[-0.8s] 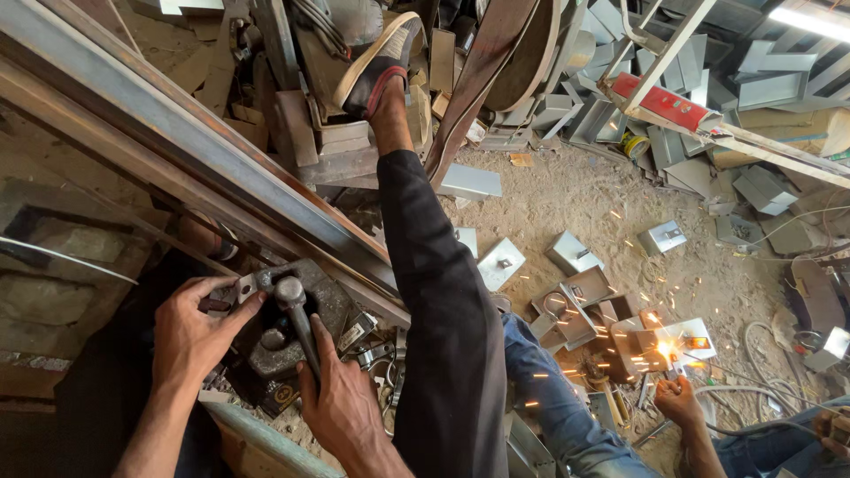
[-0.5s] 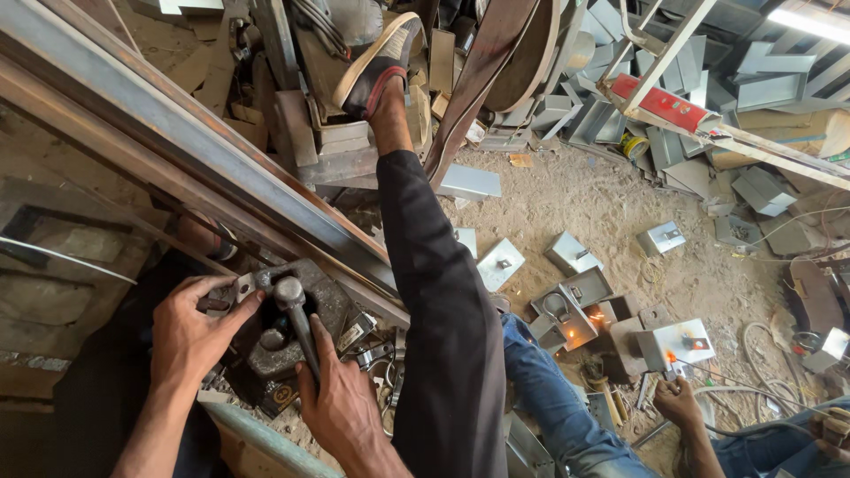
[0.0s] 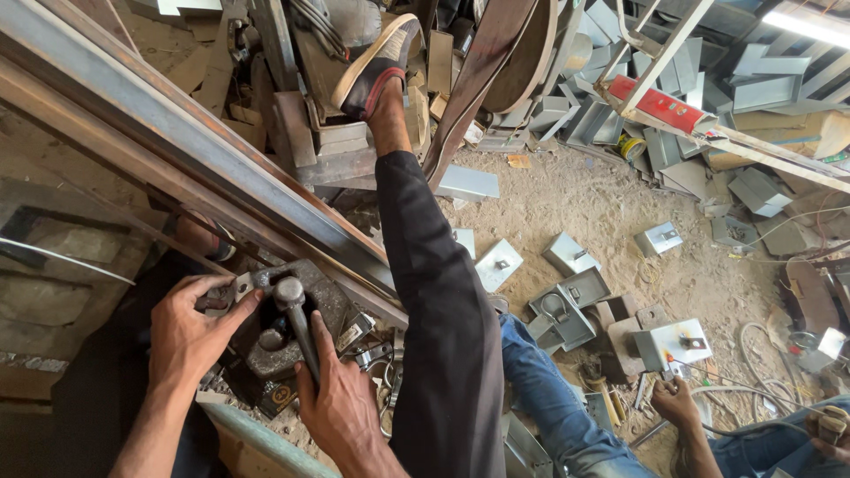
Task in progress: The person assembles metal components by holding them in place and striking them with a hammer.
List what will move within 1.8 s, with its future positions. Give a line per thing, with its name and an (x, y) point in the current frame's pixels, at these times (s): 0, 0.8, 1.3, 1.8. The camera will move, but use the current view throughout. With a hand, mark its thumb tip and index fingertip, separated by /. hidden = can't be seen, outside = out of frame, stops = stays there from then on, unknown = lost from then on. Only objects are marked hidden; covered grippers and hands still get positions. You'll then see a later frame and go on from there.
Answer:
metal hammer: (300, 321) (303, 322) (362, 312) (364, 317)
small metal bracket with hole: (238, 288) (241, 286) (282, 298) (319, 302)
left hand: (261, 298)/(233, 284) (259, 294)/(233, 278) (302, 314)/(272, 284) (338, 318)/(307, 286)
right hand: (302, 367)/(324, 310) (301, 371)/(324, 312) (347, 356)/(377, 304) (352, 363)/(382, 306)

